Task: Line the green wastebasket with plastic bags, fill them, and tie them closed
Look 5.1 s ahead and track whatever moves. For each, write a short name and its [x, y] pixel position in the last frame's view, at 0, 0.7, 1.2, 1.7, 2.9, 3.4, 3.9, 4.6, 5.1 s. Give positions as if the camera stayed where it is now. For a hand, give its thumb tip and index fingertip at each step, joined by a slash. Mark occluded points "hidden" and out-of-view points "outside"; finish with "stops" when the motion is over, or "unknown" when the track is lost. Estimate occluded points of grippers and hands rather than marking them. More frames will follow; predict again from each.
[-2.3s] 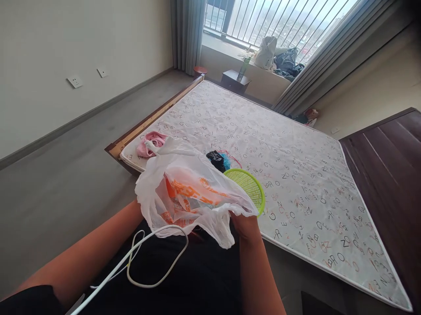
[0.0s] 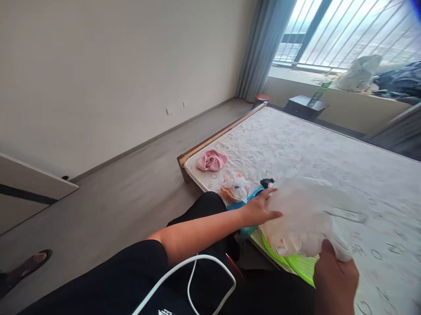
white plastic bag with orange print: [306, 220] [324, 237] [328, 237] [314, 239] [309, 230] [298, 239] [296, 243] [300, 242] [299, 240]
green mesh wastebasket: [293, 258] [293, 258] [293, 258] [293, 258] [293, 258] [293, 258] [293, 258] [301, 247] [296, 253]
left hand: [283, 217]/[274, 190] [305, 228]/[300, 218] [338, 260]/[330, 223] [282, 200]/[278, 194] [293, 219]/[285, 214] [279, 213]/[270, 215] [264, 220]/[265, 217] [280, 202]/[276, 202] [288, 213]/[283, 213]
right hand: [314, 240]/[319, 239] [344, 256]/[367, 260] [320, 248]/[315, 242] [372, 292]/[375, 303] [303, 248]/[305, 231] [321, 265]/[333, 249] [360, 288]/[351, 283] [350, 259]/[350, 258] [341, 242]/[336, 244]

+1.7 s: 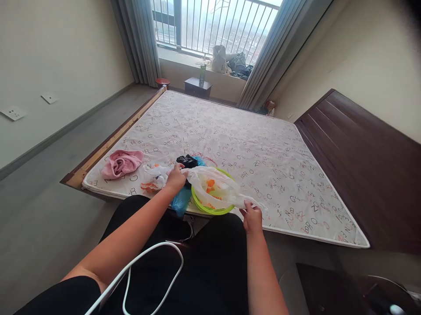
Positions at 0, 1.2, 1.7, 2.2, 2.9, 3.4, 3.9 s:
white plastic bag with orange print: [214, 189] [211, 184] [207, 195] stops
green mesh wastebasket: [214, 196] [214, 196] [214, 196] [214, 196] [209, 200] [209, 206] [209, 202]
left hand: [189, 173]/[185, 169] [197, 184]/[195, 182] [189, 185]/[187, 189] [187, 196]/[188, 192] [190, 175]/[189, 176] [200, 179]/[198, 181] unknown
right hand: [244, 200]/[247, 204] [212, 199]/[211, 186] [223, 203]/[226, 188] [242, 201]/[240, 201] [234, 188]/[235, 187] [230, 181]/[229, 183] [235, 192]/[234, 194]

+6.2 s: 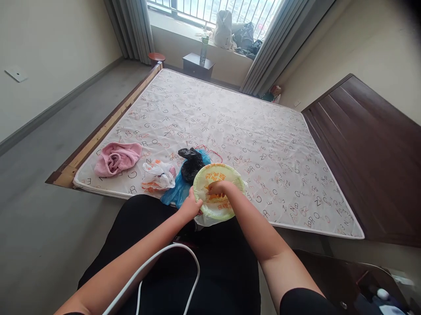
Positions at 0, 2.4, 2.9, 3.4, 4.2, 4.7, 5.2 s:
white plastic bag with orange print: [218, 192] [231, 195] [231, 195] [231, 195] [225, 196] [227, 198] [228, 199]
green mesh wastebasket: [218, 193] [232, 197] [232, 197] [232, 197] [225, 199] [227, 201] [228, 202]
right hand: [213, 172]/[216, 179] [247, 207]/[246, 203] [212, 177]/[212, 180] [214, 191]/[213, 190] [214, 209]/[212, 193] [211, 203]/[212, 197] unknown

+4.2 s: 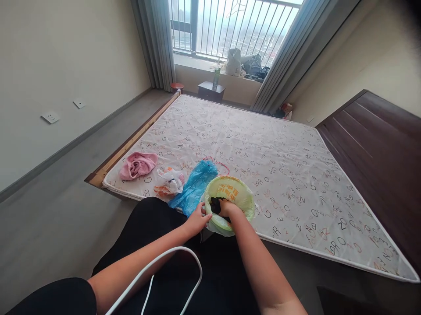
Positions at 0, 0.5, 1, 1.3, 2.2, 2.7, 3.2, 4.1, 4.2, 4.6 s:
black plastic bag: [218, 207] [219, 208] [223, 205] [225, 204] [191, 220] stops
left hand: [212, 214]/[207, 204] [216, 215]/[209, 205] [214, 216]/[209, 205] [212, 212]/[208, 204] [188, 215]/[187, 208] [189, 217]/[188, 209] [189, 217]/[188, 210] [190, 218]/[188, 211] [190, 219]/[188, 211] [193, 221]/[192, 211]

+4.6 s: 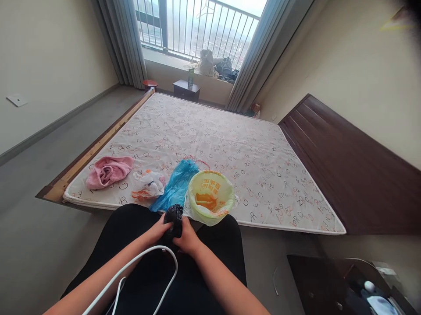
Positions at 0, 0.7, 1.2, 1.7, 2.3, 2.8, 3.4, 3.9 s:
black plastic bag: [174, 220] [243, 212] [236, 207] [216, 219] [185, 232] [184, 228] [161, 160] hidden
left hand: [177, 221]/[176, 212] [208, 207]/[208, 213] [205, 208]/[204, 208] [186, 215]/[189, 218] [185, 231]/[186, 220] [183, 227]/[184, 217] [152, 161]/[145, 159] unknown
right hand: [173, 238]/[175, 217] [243, 210]/[246, 202] [238, 205]/[239, 197] [218, 220]/[219, 209] [185, 233]/[186, 222] [186, 234]/[189, 219] [196, 224]/[195, 219] [194, 223]/[193, 221]

